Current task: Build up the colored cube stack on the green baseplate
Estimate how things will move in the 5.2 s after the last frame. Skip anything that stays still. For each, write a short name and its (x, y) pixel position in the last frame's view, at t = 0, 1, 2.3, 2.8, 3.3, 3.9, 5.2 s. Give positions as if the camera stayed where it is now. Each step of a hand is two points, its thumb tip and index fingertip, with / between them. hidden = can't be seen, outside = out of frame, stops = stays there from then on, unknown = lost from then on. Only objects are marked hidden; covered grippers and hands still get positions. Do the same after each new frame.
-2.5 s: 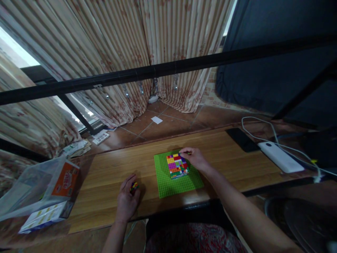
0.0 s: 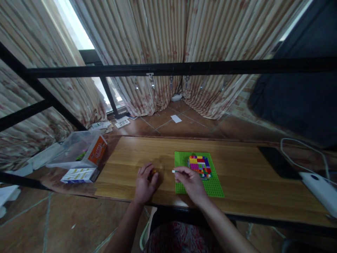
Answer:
small white brick: (173, 171) (208, 172) (207, 156) hidden hidden hidden hidden
small white brick: hidden hidden hidden (183, 189) (198, 192) (200, 160) hidden
left hand: (156, 175)/(156, 168) (184, 192)/(182, 193) (179, 190)/(174, 189) (187, 190)/(183, 186) (201, 191)/(197, 185) (186, 165)/(185, 158) (199, 158)/(203, 157)
right hand: (175, 174)/(173, 172) (211, 176)/(207, 175) (209, 157)/(203, 145) (210, 173)/(204, 168) (199, 194)/(196, 197) (201, 160)/(200, 160) (199, 159)/(201, 159)

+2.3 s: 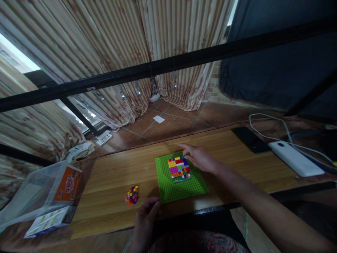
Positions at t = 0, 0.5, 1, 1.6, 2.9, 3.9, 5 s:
small white brick: hidden (164, 201) (175, 203) (177, 162) hidden hidden hidden
left hand: (161, 203)/(159, 201) (166, 202)/(165, 197) (176, 201)/(176, 193) (164, 173)/(163, 165) (176, 160)/(180, 158) (130, 209)/(124, 192) (143, 184)/(146, 179)
right hand: (186, 156)/(177, 146) (185, 177)/(178, 172) (176, 205)/(174, 208) (178, 162)/(178, 163) (176, 162)/(180, 160) (146, 194)/(141, 193) (175, 172)/(174, 170)

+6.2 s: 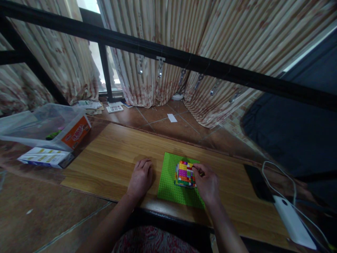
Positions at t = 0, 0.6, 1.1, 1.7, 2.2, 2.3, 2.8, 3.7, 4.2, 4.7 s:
left hand: (151, 168)/(154, 166) (151, 168)/(154, 167) (151, 168)/(153, 167) (151, 168)/(154, 167) (151, 168)/(154, 167) (151, 168)/(154, 167) (151, 168)/(154, 167) (149, 180)/(148, 159) (146, 177)/(147, 159) (147, 172)/(149, 161)
right hand: (195, 168)/(192, 168) (195, 172)/(191, 170) (194, 169)/(192, 170) (193, 168)/(189, 168) (196, 166)/(192, 167) (197, 165)/(195, 166) (192, 163)/(190, 163) (167, 173)/(162, 171) (147, 169)/(146, 169) (153, 171)/(149, 171)

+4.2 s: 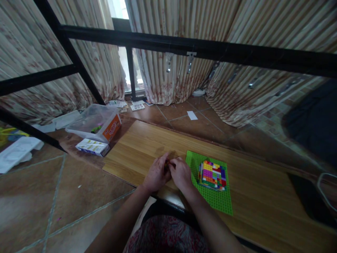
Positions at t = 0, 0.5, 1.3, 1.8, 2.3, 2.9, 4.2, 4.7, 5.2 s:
small orange brick: hidden (174, 164) (219, 165) (224, 165) hidden hidden hidden hidden hidden
small magenta brick: hidden hidden hidden hidden hidden hidden (187, 175) (224, 168) (222, 166)
left hand: (169, 171)/(170, 154) (170, 167)/(172, 157) (170, 165)/(172, 159) (170, 165)/(172, 159) (170, 165)/(172, 159) (171, 168)/(172, 159) (167, 170)/(172, 163) stops
right hand: (170, 164)/(169, 164) (177, 166)/(173, 166) (221, 167)/(215, 166) (227, 166)/(222, 166) (222, 164)/(222, 162) (221, 165)/(217, 164) (188, 177)/(186, 178) (227, 171)/(221, 169) (225, 168)/(220, 165)

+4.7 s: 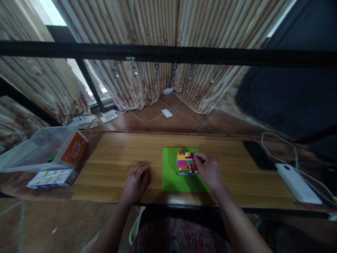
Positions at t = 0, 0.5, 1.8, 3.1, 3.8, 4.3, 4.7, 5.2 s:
small red brick: hidden hidden hidden (145, 170) (198, 156) (194, 154) (198, 154) (195, 152)
left hand: (146, 174)/(149, 167) (146, 174)/(149, 168) (146, 174)/(149, 166) (137, 177)/(141, 163) (141, 175)/(144, 163) stops
right hand: (196, 157)/(192, 157) (194, 155)/(191, 154) (196, 152)/(192, 151) (148, 172)/(146, 174) (199, 158)/(194, 156) (194, 154)/(193, 155) (197, 154)/(196, 155) (194, 153)/(194, 153)

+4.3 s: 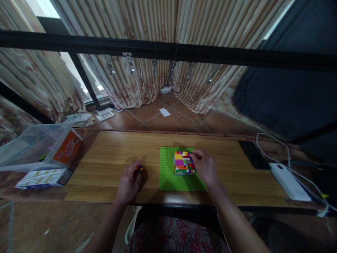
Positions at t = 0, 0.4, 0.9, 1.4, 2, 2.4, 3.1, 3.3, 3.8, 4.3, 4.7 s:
small purple brick: hidden hidden hidden hidden hidden hidden hidden hidden (142, 171) (185, 162) (196, 154)
left hand: (138, 174)/(140, 163) (138, 173)/(141, 163) (139, 174)/(142, 162) (139, 174)/(142, 163) (139, 174)/(142, 163) (137, 177)/(142, 163) (129, 175)/(125, 160) (125, 174)/(121, 160) (127, 172)/(126, 160) (139, 172)/(138, 163) (140, 171)/(139, 163)
right hand: (192, 154)/(190, 154) (194, 153)/(194, 155) (192, 152)/(192, 152) (192, 152)/(190, 153) (191, 152)/(190, 154) (178, 162)/(174, 161) (143, 172)/(137, 167) (143, 172)/(140, 170) (142, 172)/(143, 172) (186, 166)/(183, 163) (196, 155)/(194, 153)

